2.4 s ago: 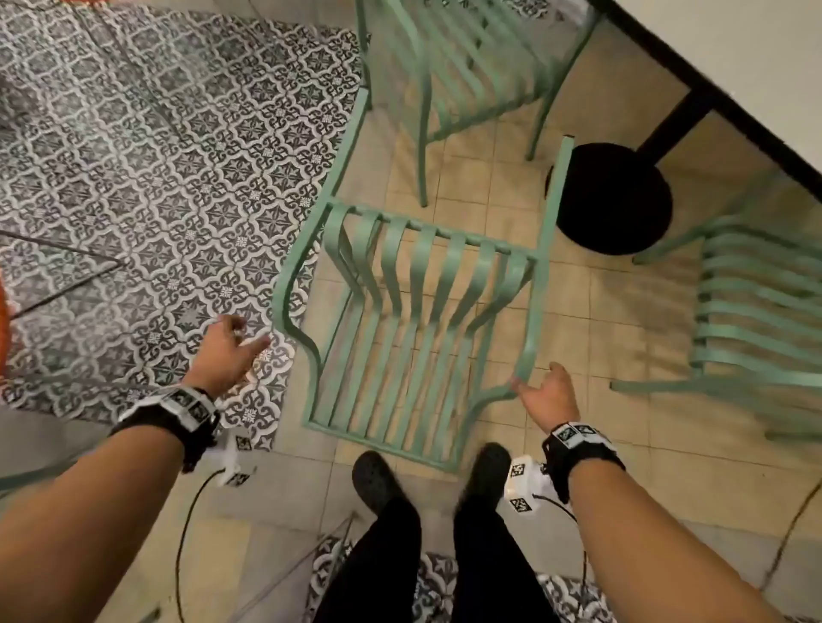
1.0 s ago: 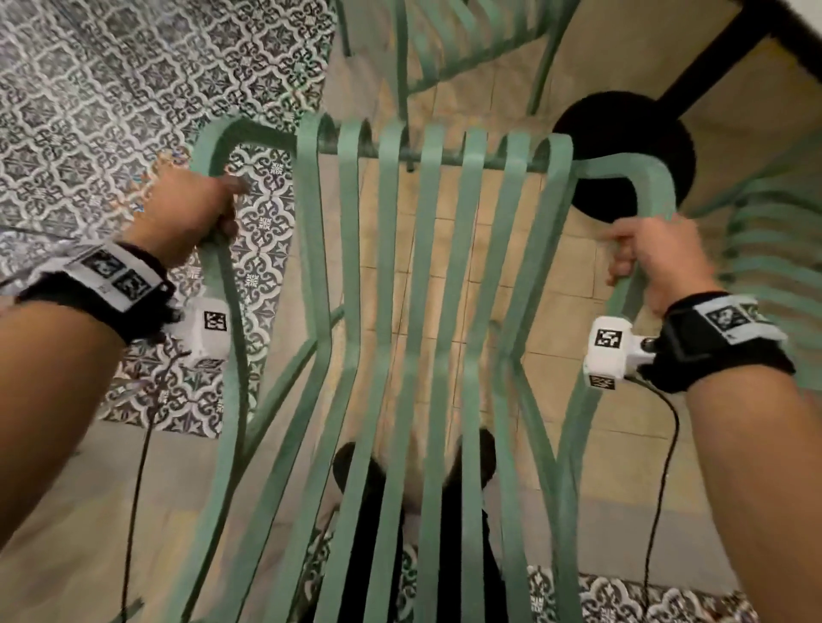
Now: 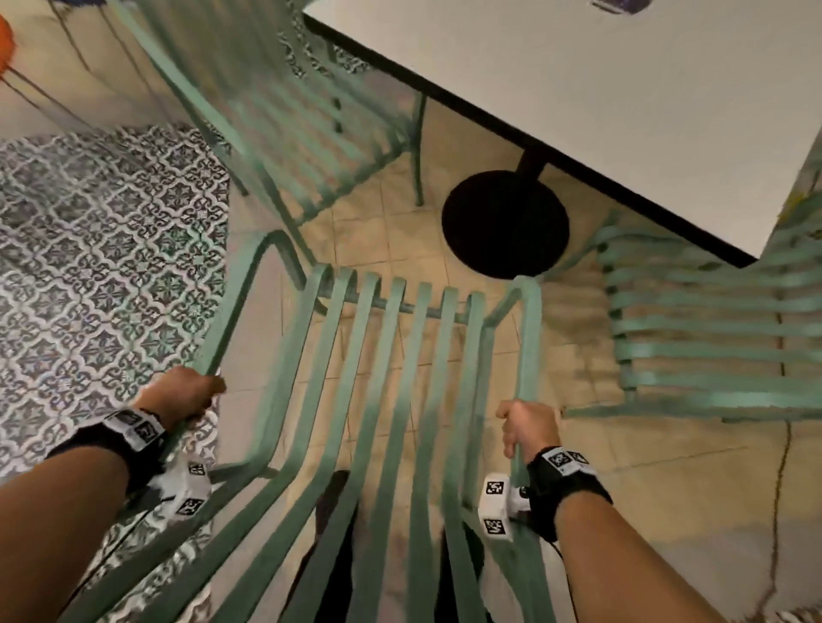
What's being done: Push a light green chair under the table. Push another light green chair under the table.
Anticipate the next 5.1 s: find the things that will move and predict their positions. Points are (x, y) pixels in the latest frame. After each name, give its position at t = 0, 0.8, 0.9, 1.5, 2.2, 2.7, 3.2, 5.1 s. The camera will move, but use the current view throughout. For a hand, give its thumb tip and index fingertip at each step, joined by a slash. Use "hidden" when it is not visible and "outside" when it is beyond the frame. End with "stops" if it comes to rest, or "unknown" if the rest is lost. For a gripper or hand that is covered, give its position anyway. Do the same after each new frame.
light green slatted armchair: (375, 456) (254, 530) (252, 567) (298, 535) (292, 441) (343, 374) (390, 311) (387, 349)
left hand: (220, 387)/(212, 408) (104, 433)/(102, 419) (62, 532)/(71, 511) outside outside/(19, 427) (75, 418)/(75, 377) (152, 320)/(156, 289) unknown
right hand: (505, 423)/(501, 422) (465, 540)/(486, 518) outside outside outside (190, 605)/(301, 593) (291, 464)/(382, 476) unknown

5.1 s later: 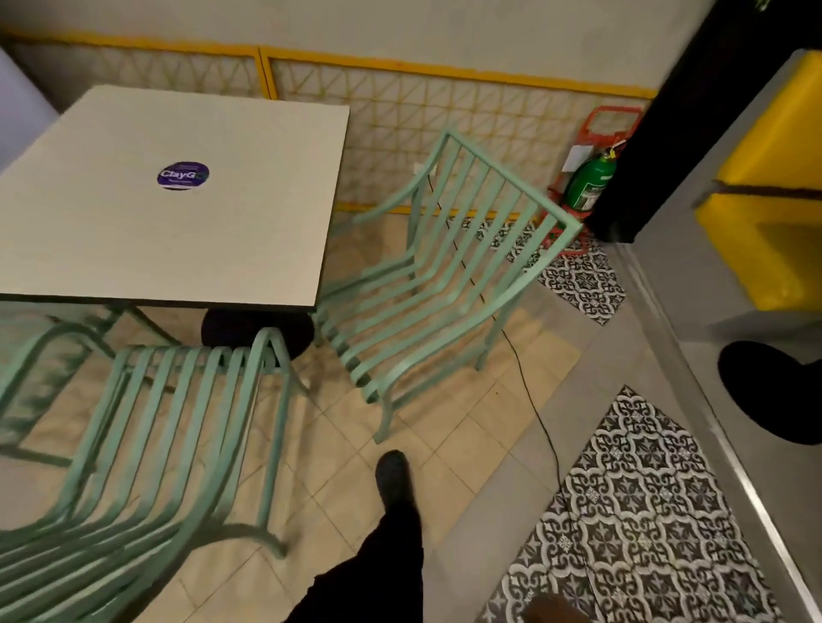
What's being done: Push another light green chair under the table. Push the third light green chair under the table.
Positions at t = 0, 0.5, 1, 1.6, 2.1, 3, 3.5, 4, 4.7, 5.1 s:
light green slatted armchair: (443, 283) (443, 283) (440, 282) (443, 272) (471, 243) (469, 242) (457, 239) stops

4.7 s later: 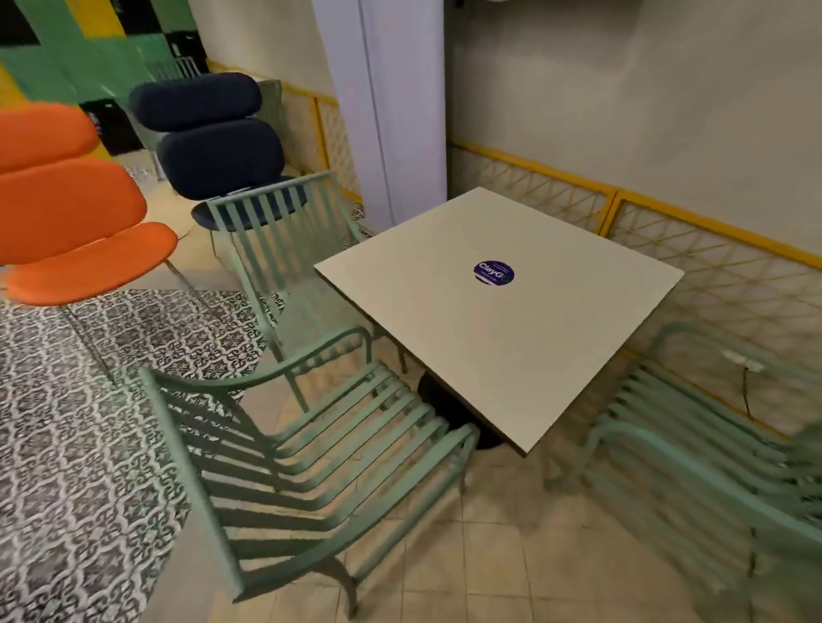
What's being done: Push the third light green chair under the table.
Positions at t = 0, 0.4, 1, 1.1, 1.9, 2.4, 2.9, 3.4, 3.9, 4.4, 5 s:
light green slatted armchair: (295, 276) (295, 276) (295, 276) (295, 276) (295, 276) (292, 255) (324, 249) (329, 229) (368, 220) (371, 212) (385, 217)

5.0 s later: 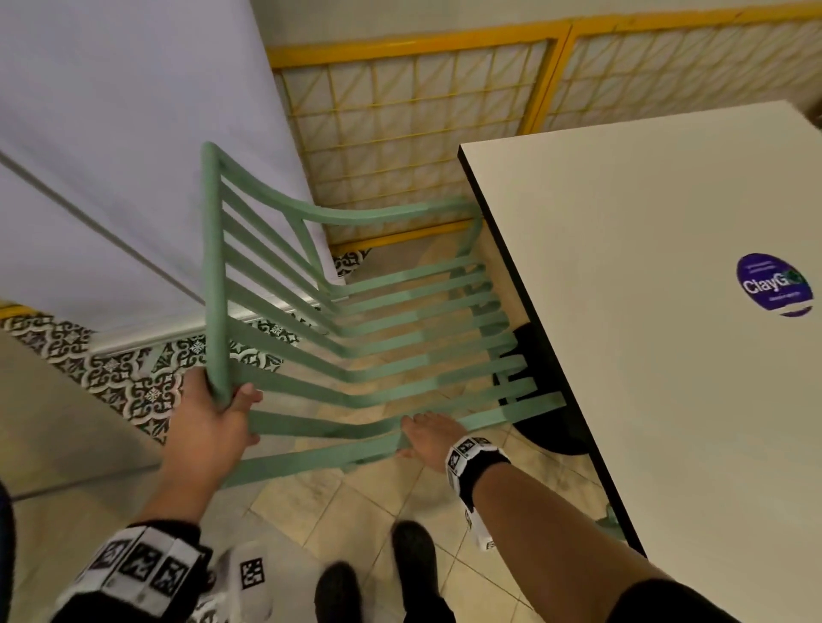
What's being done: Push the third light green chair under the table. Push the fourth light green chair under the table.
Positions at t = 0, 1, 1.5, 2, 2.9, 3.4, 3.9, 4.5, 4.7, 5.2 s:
light green slatted armchair: (610, 524) (610, 524) (610, 524) (610, 524) (610, 524) (610, 524) outside (786, 589) (771, 552) (759, 533)
light green slatted armchair: (353, 340) (360, 330) (369, 377) stops
left hand: (251, 384)/(228, 379) (273, 376)/(255, 376) outside unknown
right hand: (396, 450)/(406, 424) (429, 441)/(432, 416) outside/(533, 622) unknown

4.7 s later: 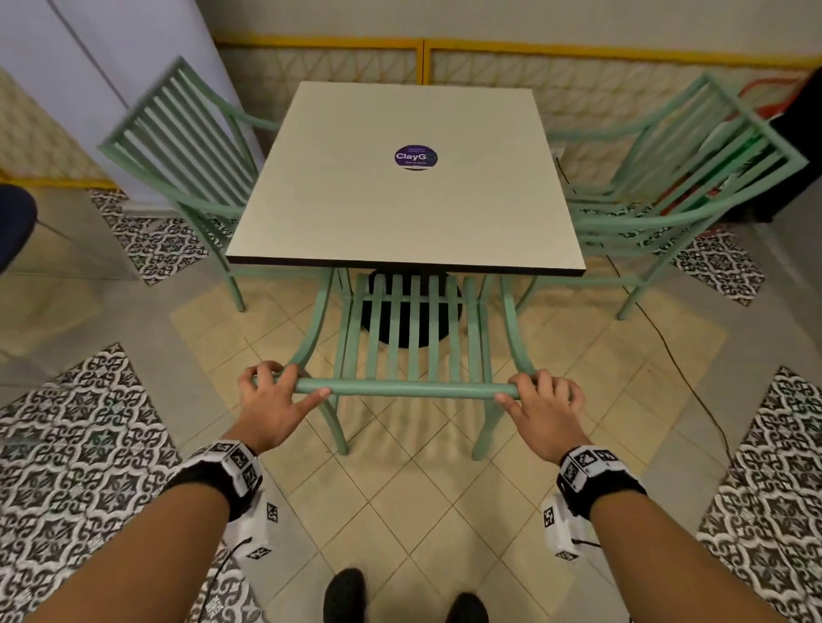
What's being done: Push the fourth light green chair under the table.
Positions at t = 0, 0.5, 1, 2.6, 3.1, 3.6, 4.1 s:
light green slatted armchair: (411, 347) (407, 333) (403, 330) (397, 366) stops
left hand: (322, 388)/(302, 386) (323, 366)/(302, 366) (316, 355)/(293, 356) unknown
right hand: (502, 393)/(513, 392) (497, 368)/(508, 369) (475, 359)/(495, 361) unknown

